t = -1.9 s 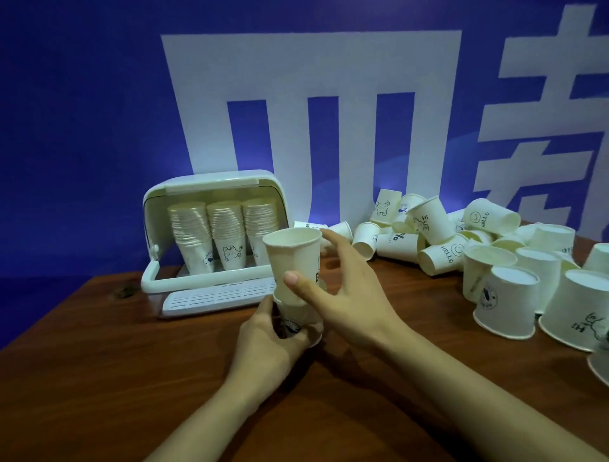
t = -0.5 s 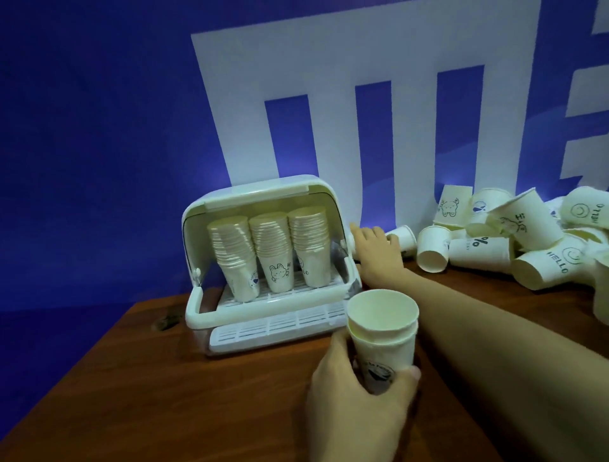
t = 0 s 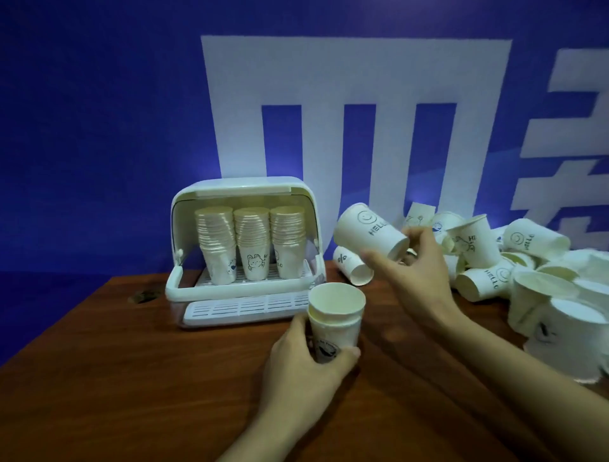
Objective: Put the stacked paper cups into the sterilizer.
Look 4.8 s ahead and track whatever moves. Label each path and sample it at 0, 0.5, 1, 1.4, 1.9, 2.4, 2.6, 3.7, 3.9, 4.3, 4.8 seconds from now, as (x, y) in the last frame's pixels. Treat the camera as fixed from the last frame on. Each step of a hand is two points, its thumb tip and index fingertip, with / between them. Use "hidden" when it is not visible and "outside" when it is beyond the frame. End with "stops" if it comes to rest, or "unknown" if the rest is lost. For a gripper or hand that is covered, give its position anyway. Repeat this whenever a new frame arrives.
white paper cup with blue whale logo: (335, 341) (336, 341) (350, 338) (366, 342) (439, 351) (443, 373) (441, 377) hidden hidden hidden hidden
white paper cup with black print: (336, 303) (335, 317) (359, 303) (372, 397) (454, 404) hidden hidden hidden hidden hidden hidden
HELLO smiley paper cup: (370, 233) (334, 279) (366, 289) (376, 407) (462, 417) hidden hidden hidden hidden hidden hidden
white paper cup with blue whale logo: (565, 338) (565, 338) (565, 338) (565, 338) (577, 335) (454, 296) (450, 306) (454, 352) (482, 372) (502, 385) (499, 428)
white paper cup with blue whale logo: outside outside outside outside outside outside outside outside outside outside (516, 359)
left hand: (360, 351)/(331, 323) (362, 357)/(340, 325) (371, 366)/(332, 318) (389, 356)/(348, 306) (460, 376)/(435, 325) (459, 382)/(434, 325) (458, 379)/(424, 324) (474, 384)/(442, 337) (498, 417)/(475, 364) (530, 438)/(491, 368) (499, 420)/(485, 375)
right hand: (363, 252)/(390, 236) (359, 297)/(370, 246) (376, 301)/(364, 293) (386, 355)/(379, 350) (531, 347)/(545, 291) (442, 308)/(472, 256) (439, 320)/(480, 257) outside outside outside (496, 359)/(509, 290)

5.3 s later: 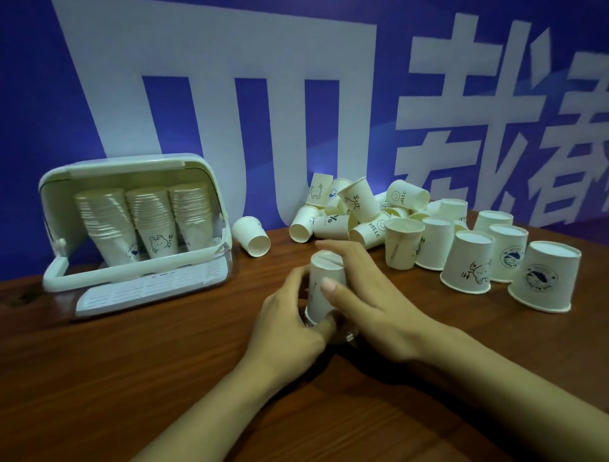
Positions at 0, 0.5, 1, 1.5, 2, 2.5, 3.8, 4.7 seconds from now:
white paper cup with blue whale logo: (403, 243) (394, 223) (369, 225) (352, 227) (319, 237) (325, 270) (333, 276) hidden
HELLO smiley paper cup: (435, 243) (435, 243) (435, 243) (435, 243) (435, 243) (435, 243) (361, 207) (323, 271)
left hand: (340, 312)/(327, 269) (337, 297)/(309, 259) (339, 298)/(309, 255) (340, 299)/(312, 257) (338, 300)/(314, 259) (342, 293)/(309, 252) (340, 300)/(320, 263) (338, 295)/(306, 256)
right hand: (322, 281)/(316, 242) (390, 251)/(395, 243) (360, 225)/(379, 212) (344, 245)/(369, 221) (322, 249)/(329, 228) (354, 227)/(340, 235) (369, 210)/(386, 185) (361, 228)/(373, 205)

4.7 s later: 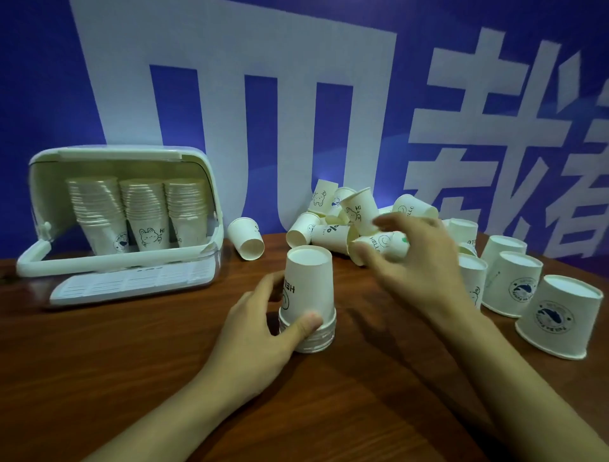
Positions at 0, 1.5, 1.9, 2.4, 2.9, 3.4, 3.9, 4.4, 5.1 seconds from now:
HELLO smiley paper cup: (308, 284) (320, 323) hidden hidden hidden hidden hidden hidden hidden
paper cup with Hi puppy drawing: (472, 279) (321, 272) (299, 285) (217, 268) (215, 263) (237, 275) hidden hidden hidden
paper cup with percent sign: (245, 238) (245, 238) (245, 238) (245, 238) (255, 210) (236, 216) (231, 256) (242, 258) (239, 259)
paper cup with Hi puppy drawing: (361, 210) (361, 210) (361, 210) (361, 210) (361, 210) (361, 210) (361, 210) (361, 208) (252, 184)
left hand: (320, 313)/(293, 266) (334, 330)/(307, 278) (317, 323)/(301, 277) (239, 281)/(209, 278) (234, 280)/(212, 268) (257, 286)/(225, 254) (252, 283)/(228, 256) (257, 283)/(229, 256) (259, 282)/(235, 256)
right hand: (355, 241)/(371, 217) (315, 264)/(312, 233) (289, 290)/(299, 240) (267, 253)/(278, 243) (254, 216)/(279, 208) (245, 204)/(264, 172) (226, 256)/(239, 238) (354, 228)/(382, 203) (253, 185)/(273, 152)

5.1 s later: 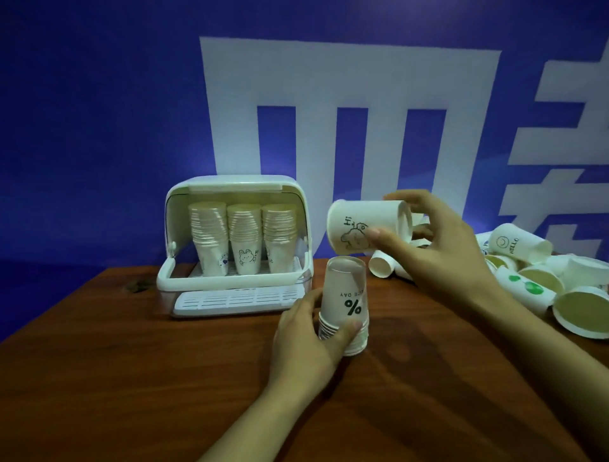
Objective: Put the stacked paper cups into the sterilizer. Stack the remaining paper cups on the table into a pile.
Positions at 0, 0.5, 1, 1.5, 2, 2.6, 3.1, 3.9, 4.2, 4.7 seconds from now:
paper cup with Hi puppy drawing: (369, 227) (352, 288) (348, 290) (352, 289) (249, 293) (191, 290) stops
paper cup with percent sign: (422, 266) (422, 266) (422, 266) (422, 266) (422, 266) (417, 267) (355, 288) (350, 312) (367, 318) (368, 320)
HELLO smiley paper cup: (473, 277) (473, 277) (473, 277) (473, 277) (473, 277) (473, 277) (473, 277) (473, 277) (457, 282) (432, 289)
left hand: (362, 319)/(333, 287) (373, 331)/(334, 290) (362, 319)/(333, 288) (364, 319)/(331, 285) (269, 312)/(233, 296) (225, 316)/(178, 277) (390, 309)/(371, 313) (382, 318)/(332, 296) (396, 330)/(356, 306) (391, 332)/(360, 312)
right hand: (369, 227)/(387, 194) (347, 285)/(358, 263) (389, 269)/(380, 254) (420, 301)/(412, 264) (422, 306)/(430, 267) (412, 302)/(417, 277) (388, 286)/(382, 279) (437, 306)/(436, 258) (450, 302)/(457, 264) (439, 310)/(430, 273)

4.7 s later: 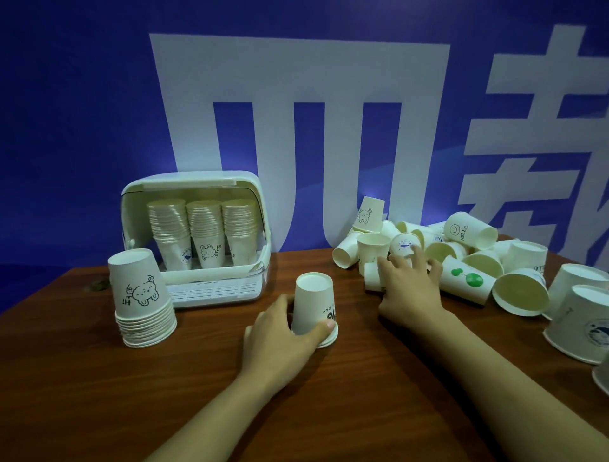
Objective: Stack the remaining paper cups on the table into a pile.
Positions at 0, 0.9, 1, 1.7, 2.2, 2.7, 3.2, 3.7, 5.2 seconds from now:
paper cup with percent sign: (314, 307) (324, 335) hidden hidden hidden hidden hidden hidden hidden
HELLO smiley paper cup: (383, 276) (311, 294) (310, 300) (309, 301) (308, 304) (303, 302) hidden hidden hidden
white paper cup with blue whale logo: (373, 250) (373, 250) (373, 250) (376, 251) (373, 273) (339, 228) (306, 284) (315, 303) (323, 303)
paper cup with green leaves: (466, 280) (466, 280) (466, 280) (466, 280) (466, 280) (466, 280) (466, 280) hidden (345, 263)
left hand: (332, 318)/(305, 300) (340, 329)/(291, 277) (337, 326)/(299, 279) (335, 318)/(307, 285) (334, 318)/(305, 283) (334, 315)/(307, 285) (330, 319)/(289, 274) (337, 327)/(307, 290) (343, 328)/(313, 285)
right hand: (389, 296)/(383, 261) (313, 304)/(316, 262) (315, 312)/(316, 274) (369, 261)/(381, 237) (363, 273)/(384, 260) (339, 241)/(364, 224) (309, 299)/(320, 268) (411, 261)/(424, 257) (345, 275)/(359, 257)

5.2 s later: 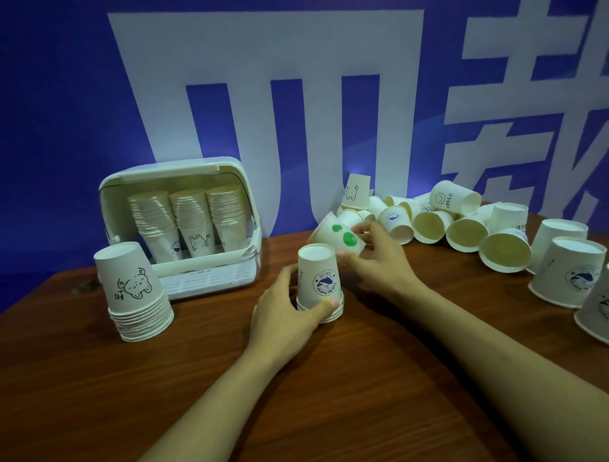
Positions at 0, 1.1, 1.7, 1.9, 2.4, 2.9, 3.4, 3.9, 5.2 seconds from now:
paper cup with green leaves: (337, 238) (319, 267) (317, 270) (319, 270) (318, 268) (317, 289) hidden hidden hidden
white paper cup with blue whale logo: (350, 218) (350, 218) (350, 218) (350, 218) (337, 225) (311, 242) (310, 266) (309, 268) (319, 265)
left hand: (340, 299)/(307, 262) (339, 295)/(297, 251) (332, 283)/(302, 256) (334, 284)/(306, 256) (336, 283)/(308, 255) (338, 292)/(312, 262) (337, 298)/(311, 260) (338, 292)/(312, 265) (341, 293)/(317, 265)
right hand: (337, 250)/(350, 231) (311, 263)/(312, 228) (354, 245)/(350, 236) (355, 251)/(348, 225) (341, 244)/(344, 217) (317, 231)/(326, 216) (309, 271)/(312, 233) (370, 233)/(376, 224) (386, 236)/(403, 228)

